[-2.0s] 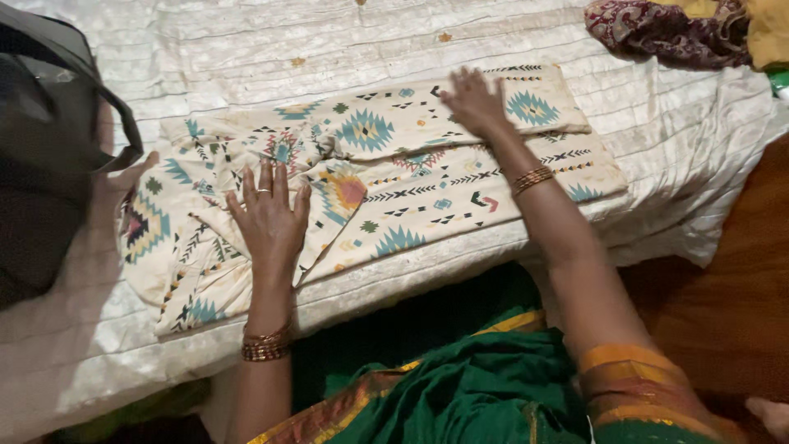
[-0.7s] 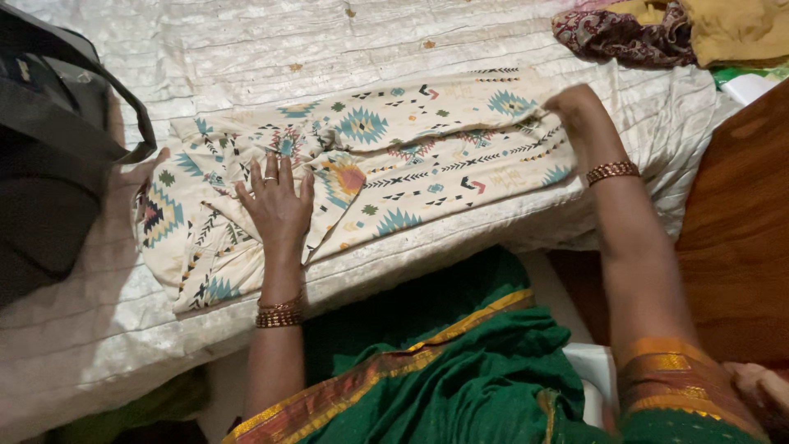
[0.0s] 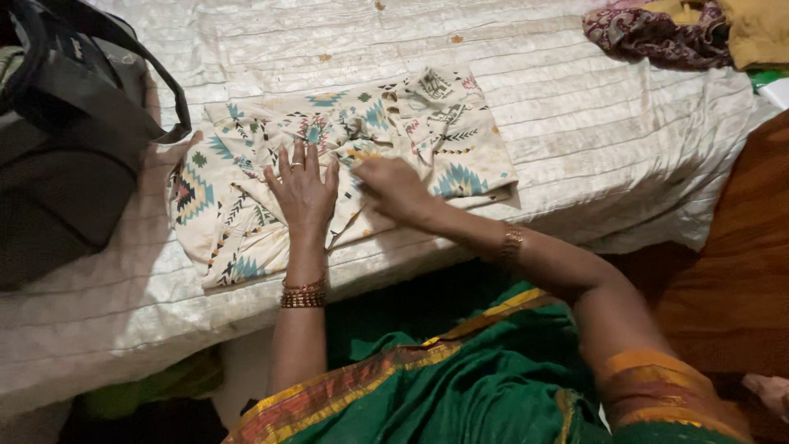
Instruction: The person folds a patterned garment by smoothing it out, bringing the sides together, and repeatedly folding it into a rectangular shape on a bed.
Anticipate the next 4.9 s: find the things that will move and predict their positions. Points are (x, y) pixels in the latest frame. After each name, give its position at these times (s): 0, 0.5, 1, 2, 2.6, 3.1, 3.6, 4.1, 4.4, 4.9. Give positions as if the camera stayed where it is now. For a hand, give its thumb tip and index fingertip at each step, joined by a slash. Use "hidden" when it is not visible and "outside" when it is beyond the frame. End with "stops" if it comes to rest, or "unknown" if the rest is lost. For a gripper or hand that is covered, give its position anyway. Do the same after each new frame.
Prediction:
left hand: (333, 162)/(310, 144) (360, 158)/(346, 140) (379, 148)/(362, 120) (388, 96)/(382, 92) (383, 96)/(373, 79) (383, 99)/(370, 76) (386, 93)/(370, 72) (411, 122)/(398, 130) (399, 125)/(394, 115) (412, 136)/(403, 132)
right hand: (364, 188)/(360, 178) (450, 149)/(452, 124) (450, 151)/(451, 132) (448, 139)/(443, 129) (426, 91)/(429, 92) (431, 93)/(428, 97) (417, 117)/(406, 115) (439, 94)/(426, 92) (417, 128)/(411, 119) (420, 98)/(419, 99)

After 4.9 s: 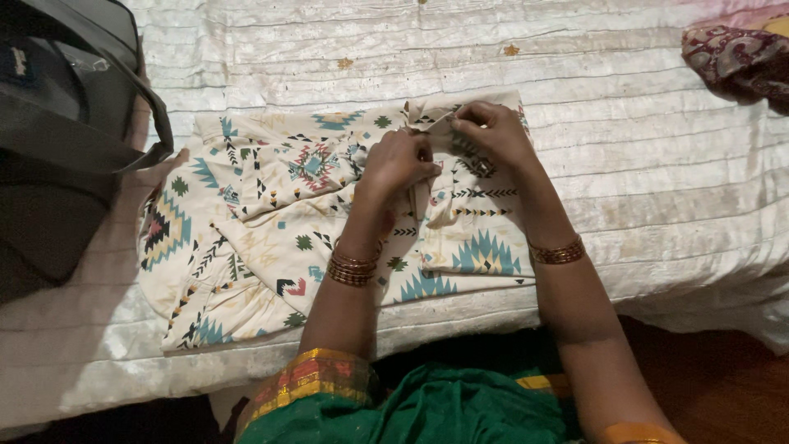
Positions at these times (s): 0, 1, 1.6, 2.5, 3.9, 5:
cream shirt with geometric pattern: (335, 215) (334, 215) (336, 212) (342, 214) (347, 208) (344, 199)
left hand: (438, 172)/(429, 164) (443, 160)/(441, 149) (416, 125)/(412, 116) (452, 141)/(435, 109) (484, 226)/(462, 176) (459, 186)/(456, 152)
right hand: (455, 125)/(454, 124) (461, 110)/(451, 117) (454, 148)/(452, 134) (470, 117)/(485, 96) (449, 234)/(448, 192) (469, 260)/(460, 216)

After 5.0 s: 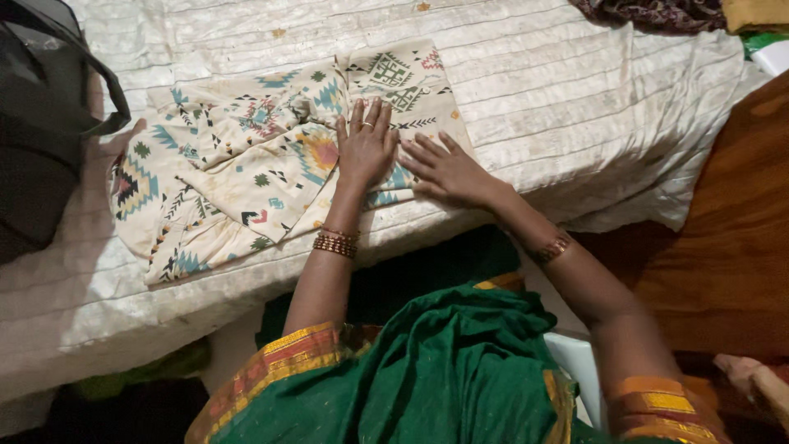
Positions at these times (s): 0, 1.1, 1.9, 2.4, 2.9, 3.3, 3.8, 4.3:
cream shirt with geometric pattern: (292, 158) (292, 157) (288, 159) (287, 163) (293, 168) (293, 174) (290, 178) (291, 160)
left hand: (394, 132)/(386, 104) (444, 106)/(408, 82) (393, 70)/(367, 56) (361, 55)/(326, 40) (380, 76)/(359, 59) (363, 72)/(337, 61) (370, 74)/(355, 56) (364, 68)/(346, 62)
right hand: (413, 192)/(399, 156) (430, 123)/(439, 87) (425, 124)/(437, 90) (439, 111)/(442, 88) (397, 66)/(399, 48) (424, 47)/(431, 33) (408, 62)/(404, 45) (461, 45)/(454, 30)

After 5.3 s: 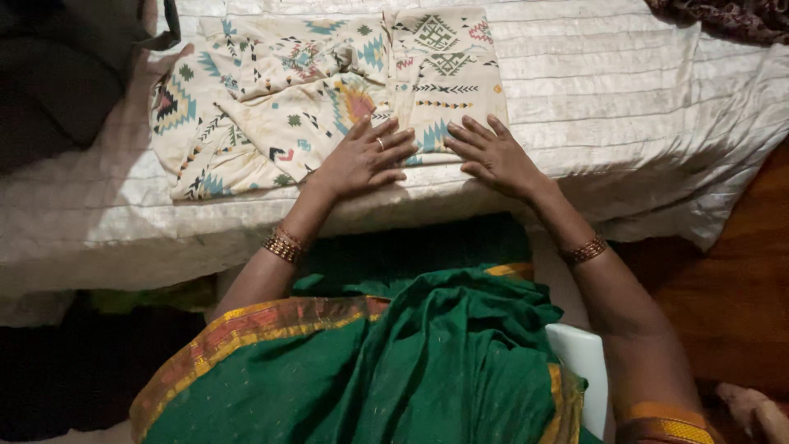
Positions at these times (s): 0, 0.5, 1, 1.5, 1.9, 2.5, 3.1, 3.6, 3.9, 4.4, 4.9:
cream shirt with geometric pattern: (330, 104) (334, 104) (330, 108) (328, 108) (330, 109) (333, 111) (327, 112) (333, 117) (329, 121) (330, 123) (334, 117)
left hand: (402, 176)/(416, 143) (404, 157)/(406, 149) (403, 162)/(404, 141) (395, 158)/(400, 149) (403, 162)/(398, 157) (449, 195)/(453, 155) (458, 133)/(452, 116) (438, 76)/(403, 54) (438, 72)/(403, 55) (455, 62)/(414, 36) (447, 69)/(424, 38)
right hand: (461, 167)/(447, 138) (485, 160)/(481, 149) (490, 154)/(489, 148) (490, 154)/(486, 147) (496, 162)/(489, 157) (482, 166)/(480, 153) (428, 149)/(430, 96) (430, 134)/(429, 104) (462, 105)/(467, 76) (482, 91)/(493, 64) (484, 89)/(495, 63)

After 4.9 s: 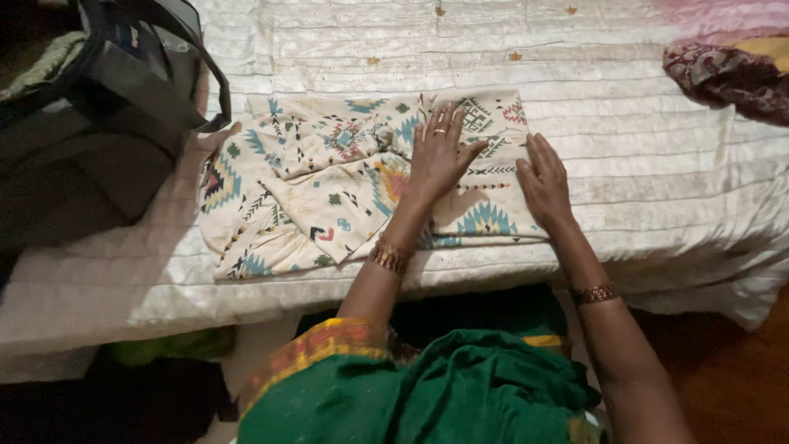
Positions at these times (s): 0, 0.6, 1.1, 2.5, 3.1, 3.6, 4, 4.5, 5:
cream shirt with geometric pattern: (367, 181) (362, 182) (313, 182) (300, 185) (323, 186) (389, 195) (394, 192) (391, 194) (392, 201)
left hand: (484, 143)/(460, 108) (485, 175)/(467, 142) (358, 166)/(390, 158) (398, 232)/(386, 186) (413, 243)/(430, 222) (514, 254)/(510, 202) (491, 234)/(485, 189) (484, 225)/(480, 189) (440, 133)/(428, 111)
right hand: (520, 160)/(532, 134) (510, 149)/(511, 145) (383, 94)/(392, 60) (415, 177)/(416, 148) (407, 124)/(414, 92) (497, 155)/(492, 133) (474, 133)/(453, 126) (502, 91)/(504, 71) (458, 126)/(457, 105)

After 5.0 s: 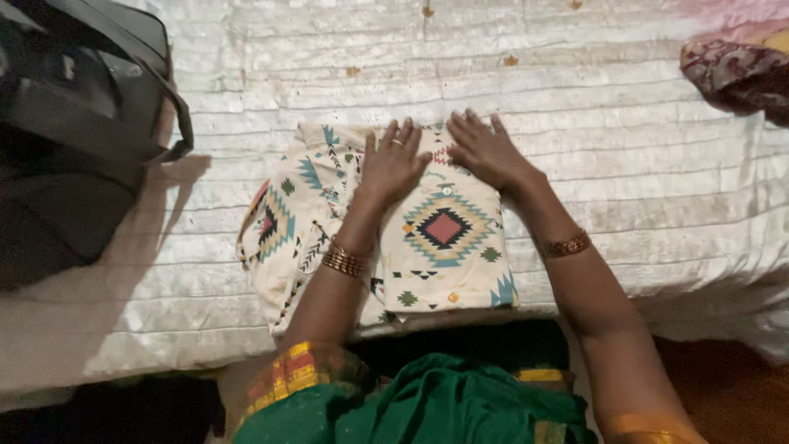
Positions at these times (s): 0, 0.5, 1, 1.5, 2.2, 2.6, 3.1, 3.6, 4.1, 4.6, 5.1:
cream shirt with geometric pattern: (380, 224) (374, 230) (376, 226) (381, 227) (381, 245) (375, 250) (374, 245) (375, 250) (375, 240) (365, 246) (368, 244)
left hand: (430, 152)/(419, 125) (409, 134)/(392, 102) (403, 138)/(382, 113) (422, 265)/(442, 217) (398, 343)/(426, 295) (393, 330)/(410, 290) (402, 306)/(407, 285) (413, 323)/(409, 302) (460, 325)/(461, 272) (445, 353)/(455, 300) (433, 308)/(438, 274)
right hand: (449, 145)/(451, 118) (466, 129)/(470, 90) (476, 130)/(483, 103) (443, 258)/(429, 205) (446, 328)/(426, 282) (506, 315)/(487, 282) (504, 298)/(487, 281) (525, 302)/(506, 296) (473, 316)/(466, 275) (457, 279)/(439, 245) (405, 312)/(397, 275)

